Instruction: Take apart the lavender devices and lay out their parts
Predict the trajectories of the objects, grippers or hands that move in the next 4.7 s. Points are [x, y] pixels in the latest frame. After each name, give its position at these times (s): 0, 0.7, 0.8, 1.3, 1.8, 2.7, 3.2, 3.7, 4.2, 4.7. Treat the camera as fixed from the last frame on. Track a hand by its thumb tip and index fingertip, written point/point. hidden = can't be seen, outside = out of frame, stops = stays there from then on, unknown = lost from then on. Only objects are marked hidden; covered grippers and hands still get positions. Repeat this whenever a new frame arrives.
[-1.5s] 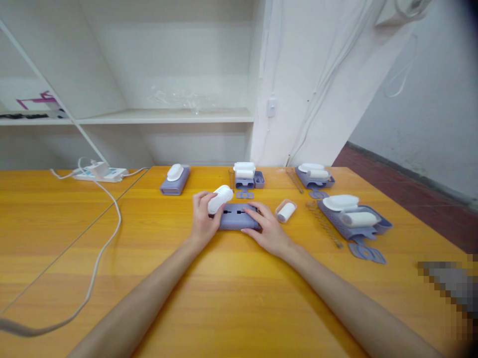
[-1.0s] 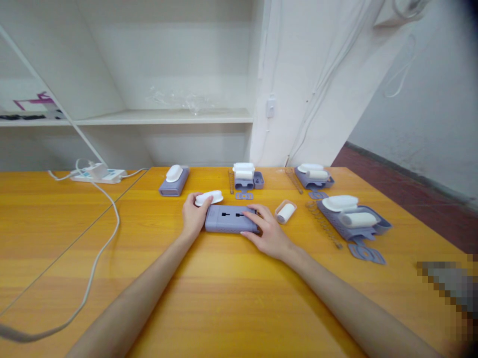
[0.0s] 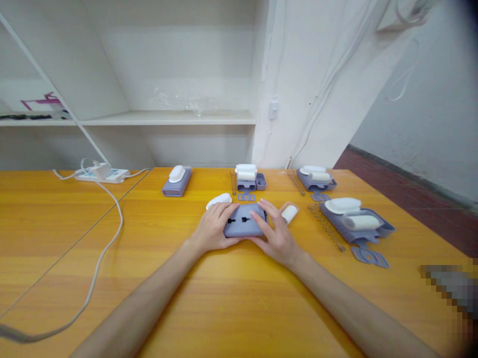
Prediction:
lavender case body with keyhole slots: [243, 221] [249, 220] [250, 223] [243, 228] [242, 228] [231, 211] [231, 214] [231, 214] [231, 217] [222, 208]
lavender end cap: [262, 221] [250, 252] [251, 255] [252, 258] [251, 256] [247, 231] [246, 238] [245, 239] [246, 240] [228, 256]
left hand: [242, 239]/[241, 205] [256, 244]/[235, 198] [253, 239]/[234, 197] [241, 215]/[237, 206] [240, 216]/[235, 214] [225, 202]/[220, 203] [227, 204]/[221, 204] [227, 204]/[223, 205] [220, 199]/[218, 204] [211, 195]/[210, 202]
right hand: [252, 235]/[253, 213] [253, 234]/[254, 211] [255, 231]/[255, 209] [251, 227]/[250, 209] [249, 226]/[249, 209] [245, 233]/[243, 232] [242, 235]/[240, 233] [240, 234]/[240, 238] [242, 247]/[240, 243] [225, 265]/[226, 252]

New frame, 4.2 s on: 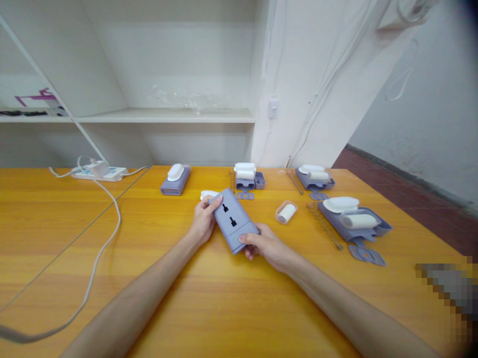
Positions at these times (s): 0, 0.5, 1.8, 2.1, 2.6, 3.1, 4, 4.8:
lavender case body with keyhole slots: [230, 216] [221, 207] [220, 205] [220, 205] [220, 204] [219, 203] [214, 209] [216, 217]
lavender end cap: [244, 239] [226, 254] [227, 253] [227, 253] [242, 237] [249, 224] stops
long metal spring: hidden [229, 236] [228, 236] [228, 235] [240, 223] [232, 228] [264, 205] [262, 209]
small flat lavender plate: hidden hidden hidden hidden hidden hidden [239, 204] [233, 217]
left hand: [219, 197]/[217, 203] [210, 193]/[209, 200] [207, 192]/[208, 198] [207, 193]/[208, 199] [207, 193]/[207, 199] [204, 193]/[205, 199] [199, 193]/[197, 197] [242, 230]/[237, 203]
right hand: [240, 246]/[239, 242] [223, 264]/[224, 250] [225, 267]/[225, 251] [226, 265]/[226, 245] [242, 244]/[243, 223] [258, 230]/[252, 214] [295, 204]/[286, 209] [286, 203]/[279, 207]

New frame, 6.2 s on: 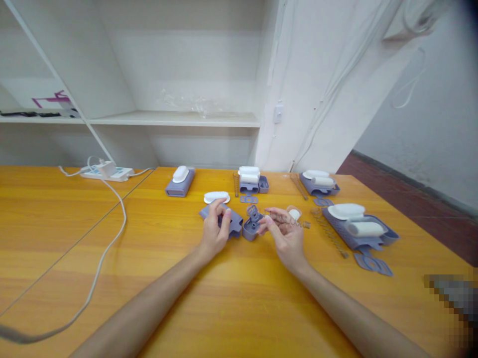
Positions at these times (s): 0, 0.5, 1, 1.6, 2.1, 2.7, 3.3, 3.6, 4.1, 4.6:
long metal spring: [285, 219] [281, 212] [259, 213] [246, 211] stops
left hand: [230, 215]/[227, 200] [248, 234]/[251, 223] [238, 222]/[238, 212] [238, 220]/[237, 207] [238, 219]/[238, 212] stops
right hand: [267, 218]/[268, 213] [268, 212]/[263, 217] [269, 213]/[261, 212] [257, 227]/[254, 229] [251, 243]/[248, 244] [251, 257]/[256, 262] [253, 272]/[263, 281] [256, 277]/[258, 288] stops

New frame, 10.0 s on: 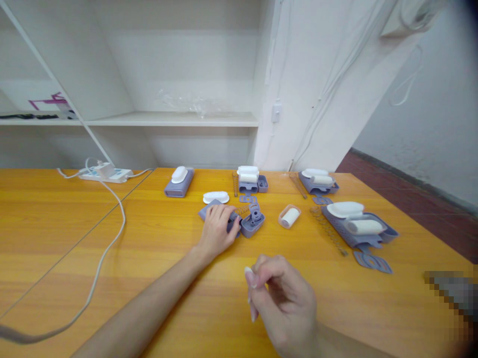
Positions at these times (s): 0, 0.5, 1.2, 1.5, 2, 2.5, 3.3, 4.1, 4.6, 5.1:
left hand: [237, 219]/[237, 213] [237, 219]/[237, 212] [236, 218]/[238, 203] [236, 218]/[237, 199] [237, 219]/[237, 203] [237, 219]/[237, 205] unknown
right hand: [253, 276]/[256, 291] [249, 281]/[247, 296] [254, 243]/[252, 240] [260, 234]/[254, 235] [258, 235]/[256, 238] [258, 235]/[253, 238] [259, 235]/[256, 237] [259, 234]/[256, 233] [260, 235]/[255, 238] [260, 236]/[259, 237]

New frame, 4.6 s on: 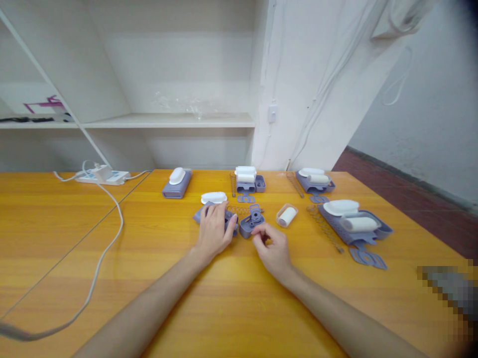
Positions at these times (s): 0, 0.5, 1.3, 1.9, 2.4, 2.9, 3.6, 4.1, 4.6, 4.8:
left hand: [235, 218]/[231, 204] [234, 216]/[229, 203] [238, 219]/[238, 210] [238, 220]/[237, 214] [238, 220]/[237, 213] [239, 220]/[232, 211] [244, 227]/[230, 218] [251, 239]/[238, 216] [241, 226]/[237, 221] [245, 234]/[245, 232]
right hand: [257, 234]/[252, 237] [257, 235]/[256, 236] [255, 233]/[256, 232] [261, 223]/[261, 219] [257, 222]/[258, 217] [256, 223]/[257, 215] [279, 211]/[280, 209] [275, 213]/[275, 206] [272, 211]/[281, 207] [276, 208]/[285, 207]

